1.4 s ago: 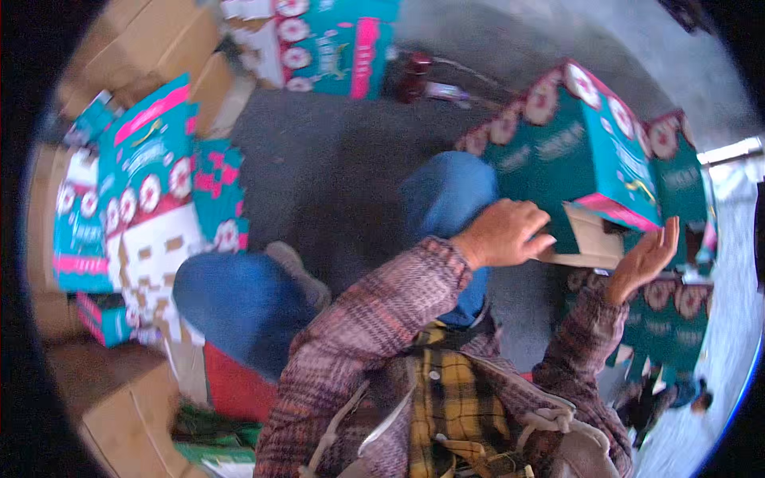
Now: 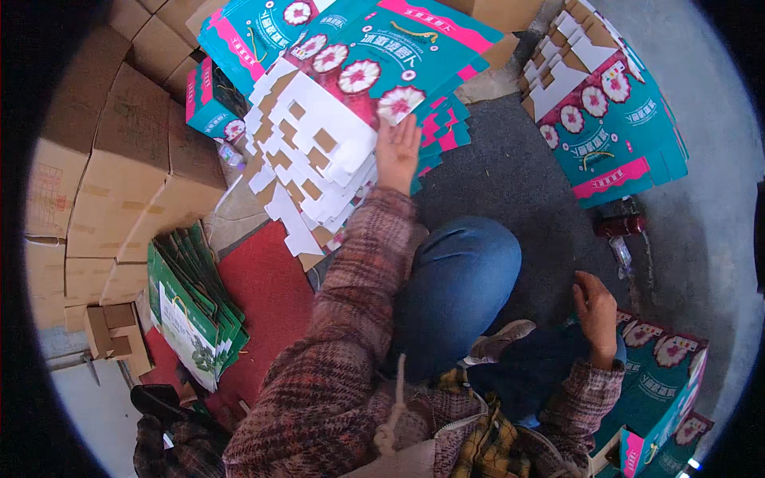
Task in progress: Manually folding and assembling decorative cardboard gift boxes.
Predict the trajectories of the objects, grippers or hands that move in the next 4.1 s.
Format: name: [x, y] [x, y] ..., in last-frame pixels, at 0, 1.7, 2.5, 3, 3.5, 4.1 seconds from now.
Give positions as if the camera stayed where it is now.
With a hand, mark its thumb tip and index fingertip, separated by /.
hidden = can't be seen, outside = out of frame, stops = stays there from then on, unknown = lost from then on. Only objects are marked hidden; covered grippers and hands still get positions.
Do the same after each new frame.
teal and pink cardboard gift box: [362, 78] [560, 207] [570, 203] [567, 206] [564, 209] [559, 199]
stack of nested teal gift boxes: [648, 388] [615, 413] [614, 404] [624, 392] [628, 410] [617, 412]
left hand: [376, 116]/[388, 117] [469, 182]/[445, 166] [492, 188]/[475, 163] unknown
right hand: [579, 283]/[580, 270] [577, 333]/[572, 331] [569, 324]/[563, 324] [582, 327]/[576, 325] [573, 340]/[585, 334] [596, 353]/[585, 355]

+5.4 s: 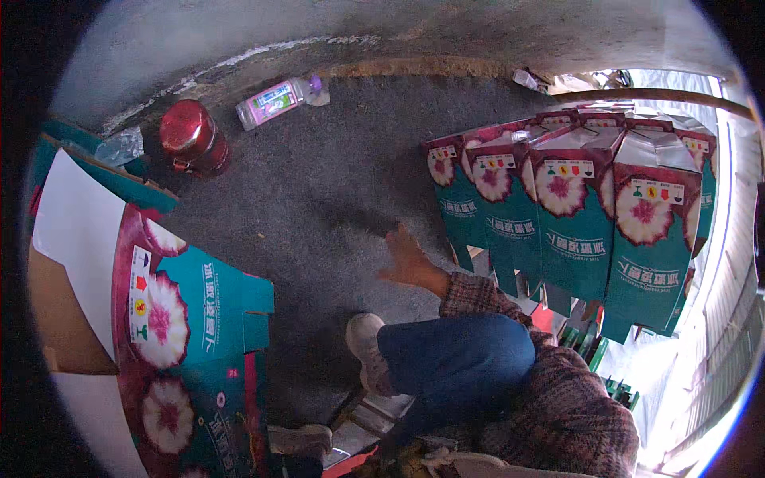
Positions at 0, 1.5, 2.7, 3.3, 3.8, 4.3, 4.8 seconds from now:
teal and pink cardboard gift box: [161, 341] outside outside outside outside outside outside
left hand: [176, 427]/[164, 420] outside outside outside outside unknown
right hand: [379, 272]/[390, 231] outside outside/[254, 474] unknown

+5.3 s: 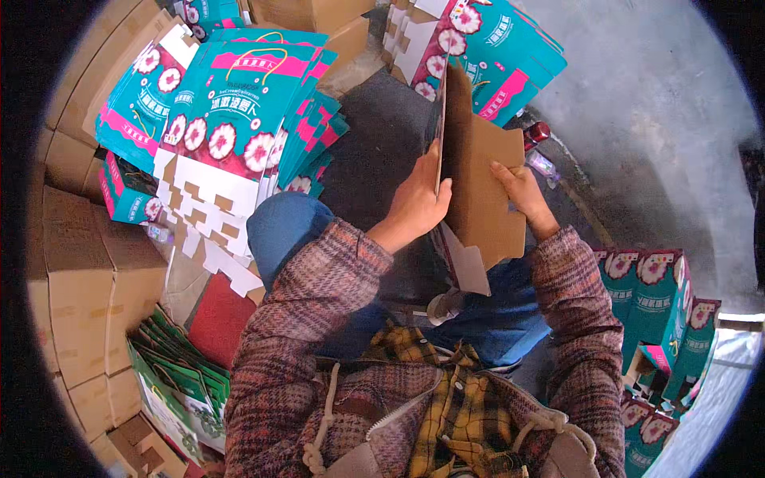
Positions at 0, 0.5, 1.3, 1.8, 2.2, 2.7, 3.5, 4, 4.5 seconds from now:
teal and pink cardboard gift box: [476, 179] [484, 162] [486, 175] [488, 179] [489, 178] [476, 172] [472, 183] [442, 174] [443, 174]
left hand: [450, 181]/[437, 138] [427, 202]/[449, 164] [441, 238]/[467, 198] [450, 247]/[470, 204] [456, 246]/[463, 206] [461, 245]/[454, 204] [483, 243]/[478, 218] [428, 225]/[422, 206] [438, 225]/[426, 190]
right hand: [493, 161]/[488, 170] [523, 137]/[517, 148] [538, 131]/[543, 122] [529, 135]/[528, 131] [531, 128]/[538, 103] [528, 131]/[515, 112] [529, 136]/[519, 127] [521, 155]/[521, 167] [485, 197]/[475, 158]

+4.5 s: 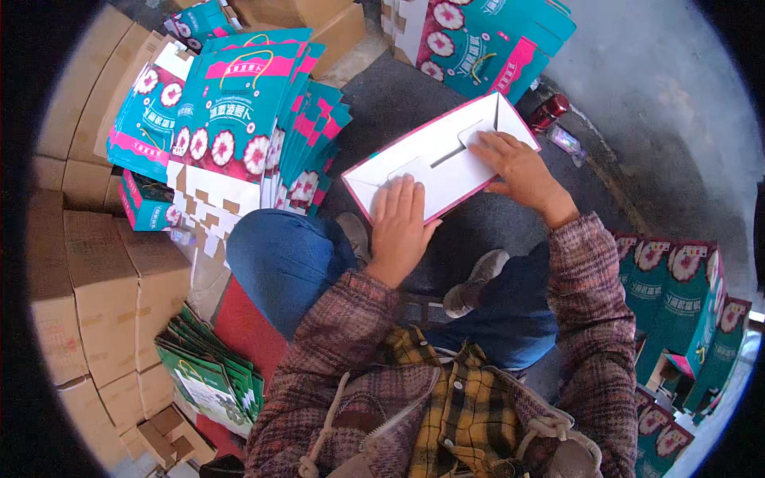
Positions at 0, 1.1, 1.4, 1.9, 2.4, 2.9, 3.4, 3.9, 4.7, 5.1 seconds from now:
teal and pink cardboard gift box: [440, 161] [435, 166] [438, 170] [457, 188] [460, 194] [455, 182] [456, 182] [459, 186] stops
left hand: [437, 218]/[419, 182] [415, 207]/[393, 174] [330, 185]/[344, 180] [370, 199]/[381, 189] [353, 195]/[378, 189] [394, 200]/[389, 190] [414, 199]/[392, 197] stops
right hand: [491, 184]/[475, 142] [497, 165]/[494, 139] [523, 109]/[516, 120] [551, 125]/[528, 136] [548, 150]/[534, 148] [508, 164]/[514, 152] [516, 131]/[518, 143] [514, 136]/[524, 156] [515, 134]/[517, 149] [518, 133]/[520, 146]

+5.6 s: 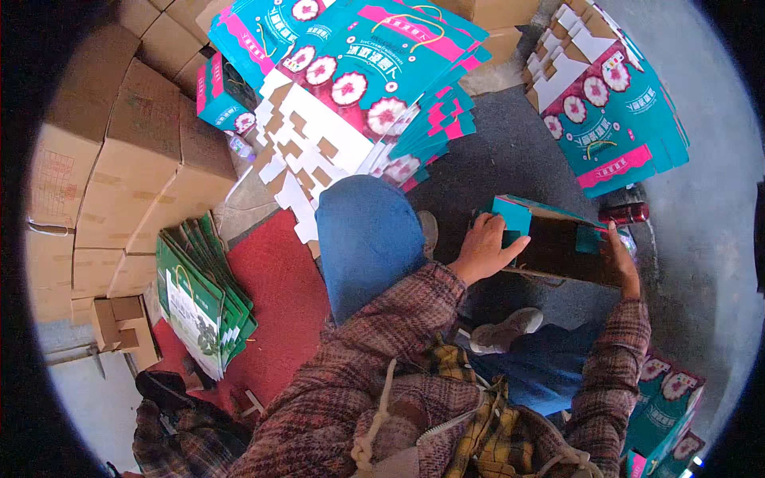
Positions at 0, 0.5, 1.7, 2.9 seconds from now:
left hand: [525, 239]/[503, 227] [526, 242]/[504, 228] [507, 235]/[504, 222] [497, 244]/[487, 233]
right hand: [613, 224]/[604, 233] [614, 224]/[603, 237] [586, 253]/[603, 229] [581, 251]/[587, 237]

